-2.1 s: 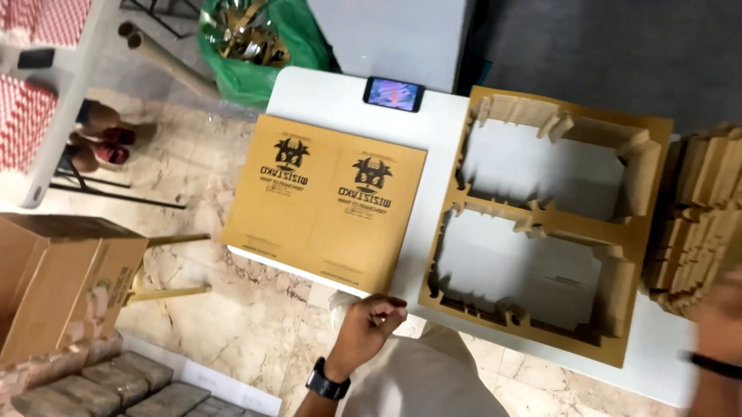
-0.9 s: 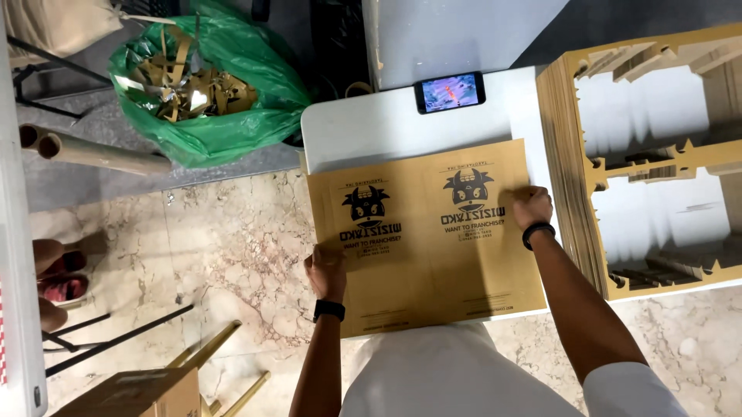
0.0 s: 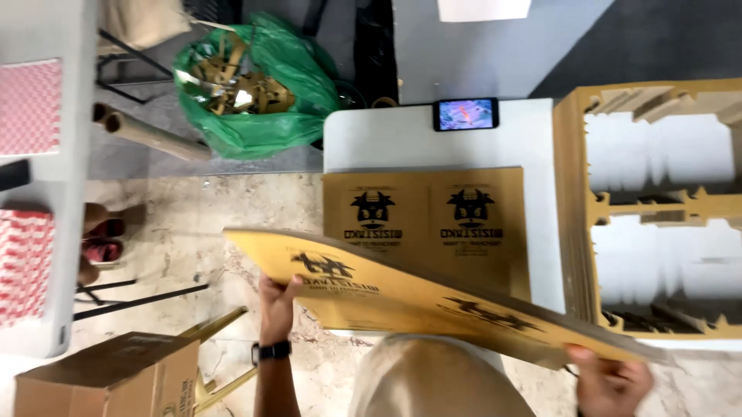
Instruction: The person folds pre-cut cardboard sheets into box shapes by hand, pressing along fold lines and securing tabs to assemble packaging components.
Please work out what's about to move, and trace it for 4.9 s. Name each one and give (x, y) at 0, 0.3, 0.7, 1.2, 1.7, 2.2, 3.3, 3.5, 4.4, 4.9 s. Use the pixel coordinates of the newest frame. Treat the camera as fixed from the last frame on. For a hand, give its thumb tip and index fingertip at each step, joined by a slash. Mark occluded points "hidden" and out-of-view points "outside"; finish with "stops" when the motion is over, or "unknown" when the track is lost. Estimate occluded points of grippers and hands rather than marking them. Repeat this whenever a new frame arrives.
bunch of printed cardboard sheets: (423, 303) (430, 309) (413, 267) (394, 259) (394, 250) (394, 256) (386, 237) (395, 238) (428, 238) (444, 239)
left hand: (303, 275)/(294, 255) (289, 302)/(285, 301) (296, 266)/(287, 247) (336, 285)/(334, 293) (428, 322)/(430, 332) (424, 327)/(423, 336) (429, 334)/(436, 347) (434, 329)/(437, 342) (481, 343)/(491, 277) (482, 338)/(491, 274)
right hand: (576, 343)/(584, 345) (593, 319)/(615, 311) (549, 254)/(556, 239) (472, 219)/(500, 223) (498, 242)/(512, 229) (427, 332)/(452, 332) (430, 329)/(443, 318) (432, 312)/(445, 315) (496, 339)/(472, 352) (492, 338)/(473, 357)

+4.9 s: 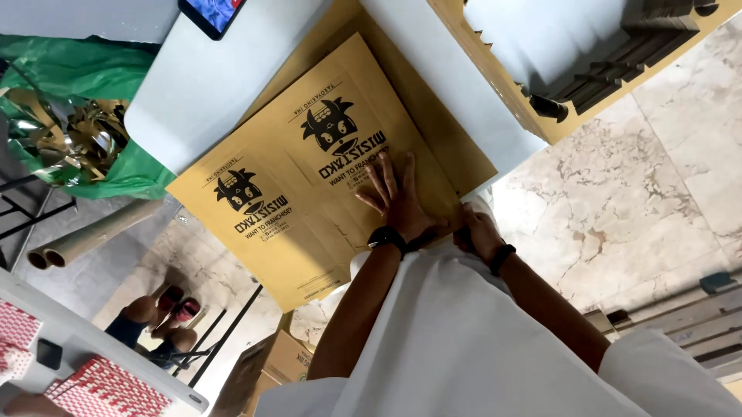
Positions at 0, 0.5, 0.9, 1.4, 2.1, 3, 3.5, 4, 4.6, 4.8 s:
bunch of printed cardboard sheets: (315, 180) (316, 181) (311, 179) (309, 190) (315, 187) (310, 198) (311, 193) stops
left hand: (444, 223)/(410, 153) (440, 219)/(410, 154) (417, 214)/(412, 158) (424, 216)/(411, 159) (416, 202)/(413, 155) (368, 133)/(305, 122) (359, 118)/(296, 116) (362, 112)/(292, 118) (351, 112)/(285, 124) (348, 100)/(288, 124)
right hand: (464, 202)/(456, 233) (463, 203)/(461, 231) (441, 210)/(453, 232) (449, 226)/(456, 227) (464, 217)/(458, 226) (372, 88)/(389, 63) (389, 93)/(401, 76) (396, 85)/(400, 85) (352, 76)/(383, 59) (375, 73)/(402, 72)

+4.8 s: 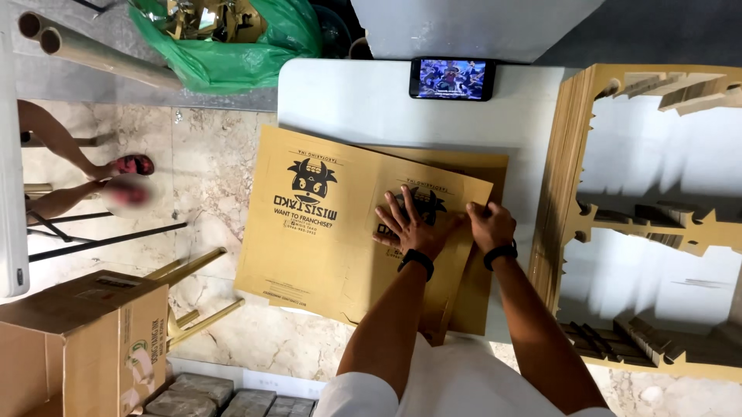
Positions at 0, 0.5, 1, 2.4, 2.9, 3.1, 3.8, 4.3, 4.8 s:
bunch of printed cardboard sheets: (362, 232) (353, 229) (361, 234) (356, 226) (361, 228) (354, 224) (331, 238) (320, 246) (314, 244)
bunch of die-cut cardboard box blanks: hidden hidden hidden (412, 236) (415, 240) (404, 242) (395, 251) (395, 248) (400, 240)
left hand: (457, 217)/(402, 187) (453, 219)/(400, 188) (447, 223)/(402, 189) (453, 277)/(434, 216) (447, 272)/(435, 211) (429, 269)/(431, 215) (380, 178)/(368, 166) (366, 203)/(360, 192) (341, 228)/(338, 229)
right hand: (468, 208)/(480, 221) (452, 227)/(467, 246) (458, 192)/(466, 201) (474, 216)/(468, 252) (460, 227)/(453, 224) (451, 228)/(448, 221) (434, 252)/(439, 244) (365, 242)/(372, 267) (376, 249)/(377, 262)

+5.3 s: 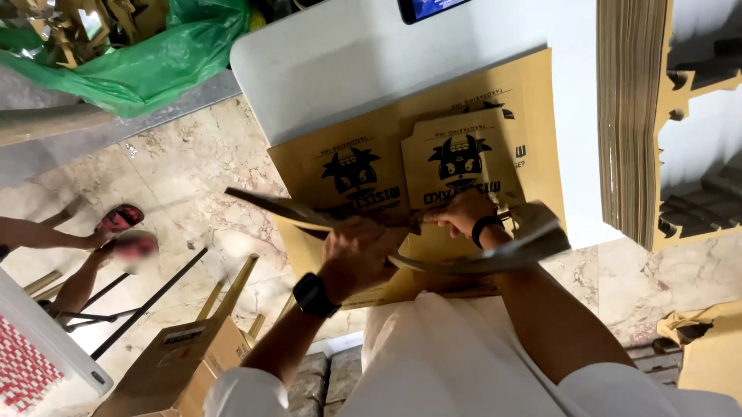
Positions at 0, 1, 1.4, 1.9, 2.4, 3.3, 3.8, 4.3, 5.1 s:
bunch of printed cardboard sheets: (377, 243) (387, 271) (388, 223) (393, 217) (396, 229) (394, 228) (386, 230) (397, 235) (398, 233)
bunch of die-cut cardboard box blanks: (464, 191) (459, 210) (457, 218) (459, 215) (466, 219) (460, 215) (455, 212) (461, 220) (456, 199)
left hand: (388, 259)/(386, 254) (400, 225)/(398, 230) (375, 244)/(374, 251) (392, 295)/(398, 294) (402, 299)/(398, 288) (444, 295)/(433, 294) (435, 307)/(421, 303) (390, 307)/(407, 308) (426, 309)/(417, 303)
right hand: (433, 219)/(440, 230) (409, 282)/(435, 288) (408, 285)/(434, 292) (419, 294)/(444, 295) (419, 298)/(450, 301) (428, 315)/(457, 309) (433, 305)/(453, 311) (426, 313)/(456, 313) (428, 297)/(446, 288)

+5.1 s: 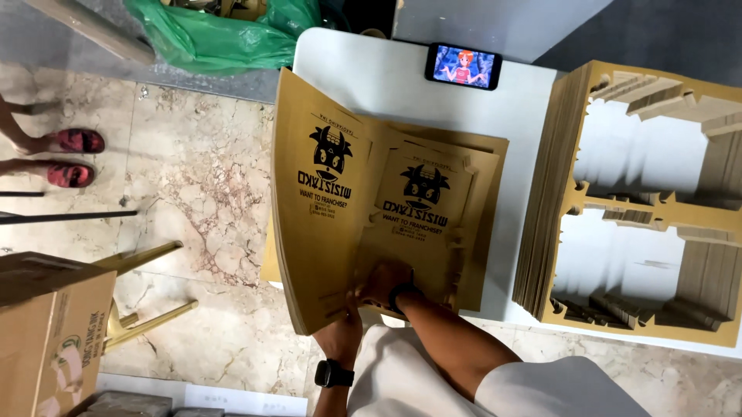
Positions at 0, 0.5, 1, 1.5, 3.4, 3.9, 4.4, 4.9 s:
bunch of printed cardboard sheets: (359, 220) (358, 212) (367, 213) (360, 216) (379, 190) (375, 191) (402, 197) (380, 198)
bunch of die-cut cardboard box blanks: (415, 226) (410, 227) (425, 229) (417, 231) hidden outside outside hidden
left hand: (351, 293)/(344, 291) (324, 281)/(335, 295) (351, 303)/(343, 320) (417, 328)/(428, 309) (419, 293)/(423, 288) (417, 297)/(420, 291) (441, 291)/(446, 284) (422, 295)/(416, 279)
right hand: (356, 294)/(374, 296) (369, 278)/(379, 289) (455, 316)/(458, 323) (452, 311)/(452, 314) unknown

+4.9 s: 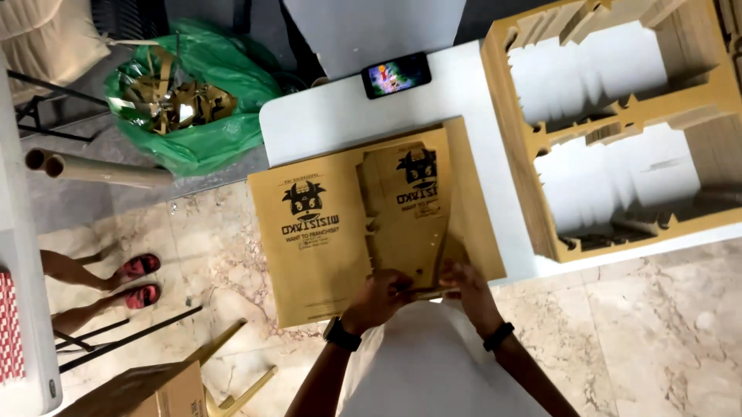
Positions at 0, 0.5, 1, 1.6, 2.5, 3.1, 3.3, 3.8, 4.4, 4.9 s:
bunch of printed cardboard sheets: (354, 226) (350, 236) (346, 240) (344, 242) (345, 245) (356, 231) (359, 231) (362, 234) (349, 229) (357, 224)
left hand: (418, 294)/(412, 282) (384, 308)/(376, 293) (394, 307)/(388, 292) (392, 306)/(385, 293) (404, 312)/(399, 301) (272, 267)/(259, 256) (276, 264)/(261, 252) (287, 259)/(271, 250) (322, 201)/(277, 183) (338, 177)/(284, 166)
right hand: (456, 260)/(444, 268) (456, 280)/(458, 274) (399, 297)/(400, 280) (428, 294)/(436, 286) (457, 300)/(464, 292) (489, 312)/(495, 304) (438, 276)/(440, 265) (356, 200)/(378, 185) (345, 185)/(361, 187) (358, 195)/(370, 200)

